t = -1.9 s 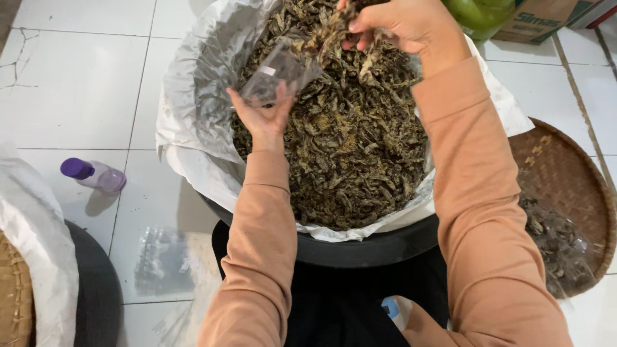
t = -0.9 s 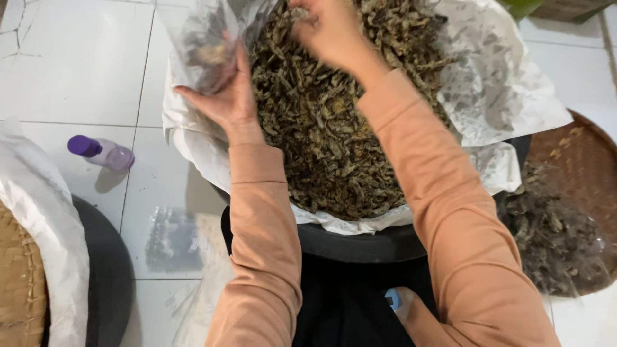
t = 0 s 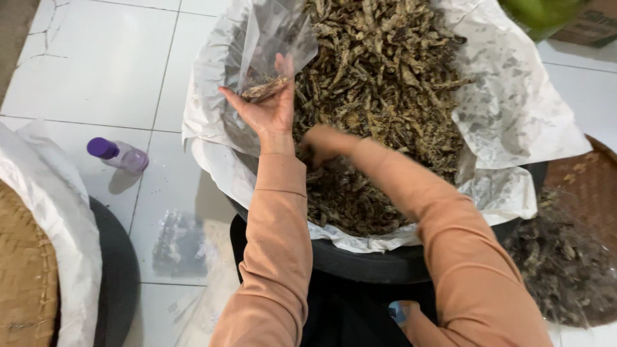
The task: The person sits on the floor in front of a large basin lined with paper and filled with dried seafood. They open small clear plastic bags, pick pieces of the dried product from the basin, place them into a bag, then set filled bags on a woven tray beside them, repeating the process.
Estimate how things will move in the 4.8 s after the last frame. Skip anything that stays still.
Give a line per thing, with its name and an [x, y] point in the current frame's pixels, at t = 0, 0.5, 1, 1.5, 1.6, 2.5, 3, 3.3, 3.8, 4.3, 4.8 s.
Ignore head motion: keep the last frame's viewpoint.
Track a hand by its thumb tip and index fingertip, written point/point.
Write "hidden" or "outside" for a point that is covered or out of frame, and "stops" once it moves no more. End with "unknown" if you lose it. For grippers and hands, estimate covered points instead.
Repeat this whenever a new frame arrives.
small clear plastic bag: [273, 56] [316, 55] [311, 64] [316, 72] [315, 73] [294, 73] [270, 70] [284, 71] [293, 70] [307, 79] [300, 73]
handful of dried seafood: [263, 90] [303, 88] [295, 91] hidden hidden hidden hidden hidden hidden hidden hidden
handful of dried seafood: hidden [391, 7] [348, 34] [332, 73] hidden hidden hidden hidden hidden hidden hidden
handful of dried seafood: hidden hidden hidden hidden hidden hidden hidden hidden [348, 82] [346, 85] [357, 73]
left hand: [218, 89]/[256, 63] [254, 83]/[287, 65] [251, 92]/[284, 70] [254, 91]/[286, 67] [257, 93]/[286, 75] [251, 65]/[267, 53] [220, 70]/[237, 57] [247, 66]/[259, 54] [251, 77]/[268, 62] [275, 77]/[295, 65] [259, 88]/[278, 67]
right hand: [311, 167]/[296, 149] outside [341, 40]/[332, 32] [345, 64]/[339, 51] [346, 71]/[338, 62] [330, 98]/[316, 93] [290, 104]/[287, 75] [274, 101]/[277, 97] [349, 90]/[342, 77] [337, 98]/[334, 90] [349, 88]/[362, 54]

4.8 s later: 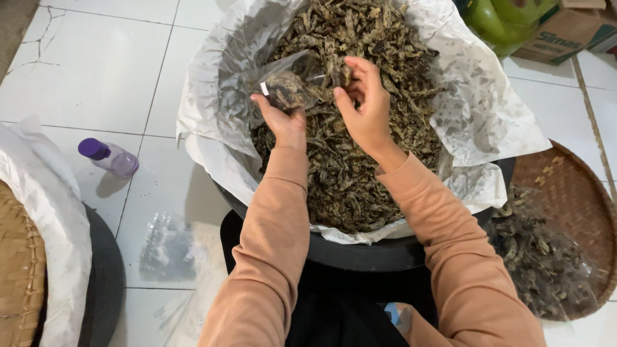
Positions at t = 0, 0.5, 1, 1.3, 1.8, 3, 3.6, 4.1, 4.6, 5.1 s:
small clear plastic bag: [289, 82] [300, 79] [299, 80] [316, 76] [483, 124] hidden hidden hidden hidden hidden
small clear plastic bag: hidden hidden hidden hidden hidden hidden hidden [325, 85] [337, 87] [340, 74]
left hand: [250, 95]/[268, 77] [267, 75]/[287, 64] [272, 82]/[291, 69] [293, 74]/[311, 69] [371, 128]/[368, 107] [203, 264]/[204, 223] [123, 199]/[119, 202] [313, 77]/[309, 89] [341, 98]/[342, 89] [377, 134]/[381, 124]
right hand: [335, 91]/[346, 60] [342, 87]/[346, 67] [334, 89]/[336, 80] [340, 93]/[337, 80] [479, 178]/[514, 148] [583, 196]/[609, 185] [445, 102]/[462, 81] [386, 99]/[390, 85] [344, 127]/[343, 113] [350, 115]/[333, 95]

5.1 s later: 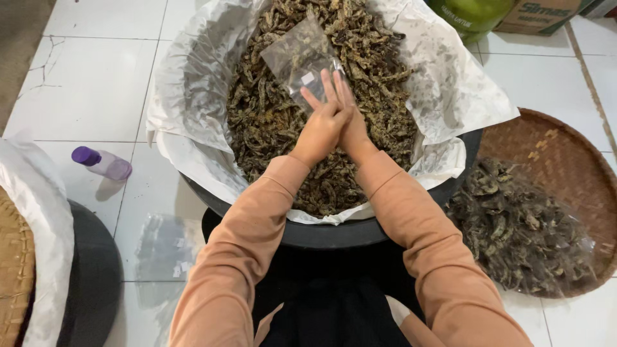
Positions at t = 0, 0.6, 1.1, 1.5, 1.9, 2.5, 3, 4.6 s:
small clear plastic bag: [304, 66] [347, 68] [232, 79] [235, 84] [246, 88] [257, 75] [278, 79] [260, 66]
handful of dried seafood: hidden hidden hidden hidden hidden [295, 183] [328, 41] [262, 78]
left hand: [345, 119]/[348, 109] [324, 99]/[342, 73] [221, 81]/[210, 46] [174, 84]/[177, 62] [190, 87]/[201, 67] [210, 86]/[231, 86] [232, 85]/[247, 94] [229, 90]/[252, 76]
right hand: [321, 104]/[299, 86] [322, 97]/[330, 61] [261, 120]/[249, 88] [296, 190]/[252, 154] [293, 207]/[254, 186] [310, 189]/[286, 180] [335, 48]/[328, 28] unknown

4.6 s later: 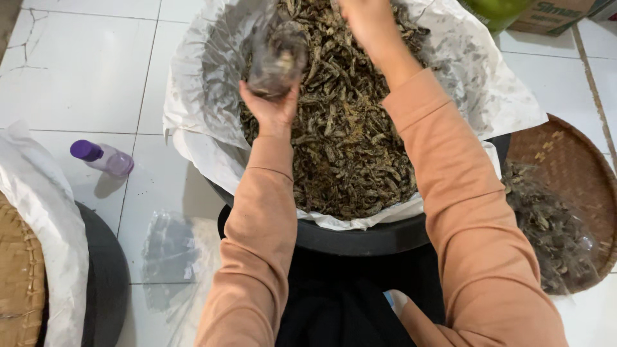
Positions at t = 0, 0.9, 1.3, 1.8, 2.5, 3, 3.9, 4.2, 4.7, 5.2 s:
small clear plastic bag: [276, 56] [279, 58] [295, 62] [296, 70] [282, 65] [295, 64] [266, 62] [272, 69] [296, 83] [303, 92]
handful of dried seafood: [277, 69] [270, 77] [284, 81] [289, 83] hidden hidden hidden hidden hidden hidden
handful of dried seafood: hidden [319, 140] [382, 32] [334, 3] [309, 48] hidden hidden hidden hidden hidden
handful of dried seafood: hidden hidden hidden hidden hidden hidden hidden [322, 111] [329, 74] [348, 79]
left hand: [242, 81]/[266, 66] [235, 81]/[262, 62] [247, 80]/[273, 65] [255, 82]/[282, 65] [241, 91]/[266, 72] [245, 77]/[269, 62] [224, 89]/[234, 68] [225, 76]/[241, 62] [260, 82]/[271, 72] [270, 90]/[283, 81]

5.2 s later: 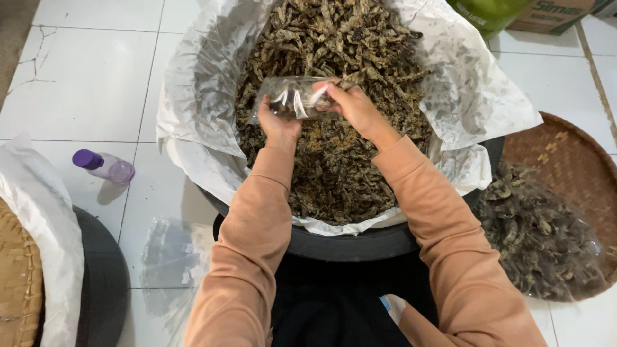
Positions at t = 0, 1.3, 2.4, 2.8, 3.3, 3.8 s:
small clear plastic bag: [297, 98] [289, 89] [372, 86] [589, 157] [550, 204] hidden
left hand: [266, 97]/[279, 88] [246, 87]/[265, 72] [359, 121]/[363, 117] [222, 154]/[193, 124] [203, 242]/[196, 216] [169, 245]/[176, 239]
right hand: [329, 86]/[313, 87] [351, 77]/[361, 72] [395, 128]/[383, 92] [563, 171]/[590, 148] [557, 186]/[565, 180] [527, 134]/[541, 119]

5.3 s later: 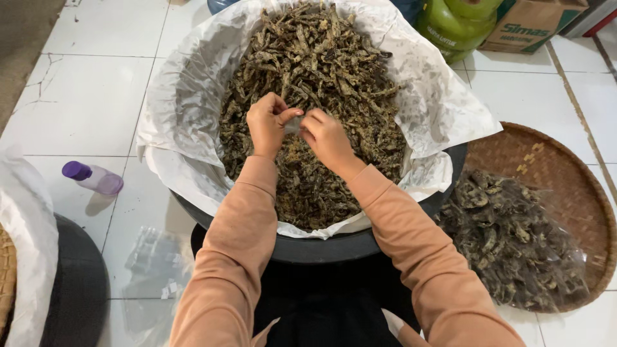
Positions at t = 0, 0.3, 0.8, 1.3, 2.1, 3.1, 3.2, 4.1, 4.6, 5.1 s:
small clear plastic bag: [291, 123] [259, 122] [273, 85] [310, 82] [226, 103] [279, 109] [288, 112] [259, 86] [259, 89] [270, 90]
handful of dried seafood: hidden hidden hidden hidden hidden [347, 88] [338, 93] [258, 96] [257, 108] [264, 110]
left hand: [303, 107]/[283, 111] [316, 120]/[294, 118] [300, 101]/[286, 84] [335, 120]/[326, 86] [168, 98]/[176, 92] [229, 108]/[255, 112] [239, 109]/[270, 109] [210, 115]/[243, 97] [207, 116]/[243, 97] [215, 116]/[250, 99]
right hand: [302, 133]/[304, 127] [312, 138]/[293, 124] [305, 131]/[282, 108] [310, 115]/[304, 87] [303, 231]/[285, 200] [343, 89]/[355, 85] [333, 93]/[345, 89] [324, 175]/[313, 139] [367, 217]/[336, 213] [340, 143]/[343, 126]

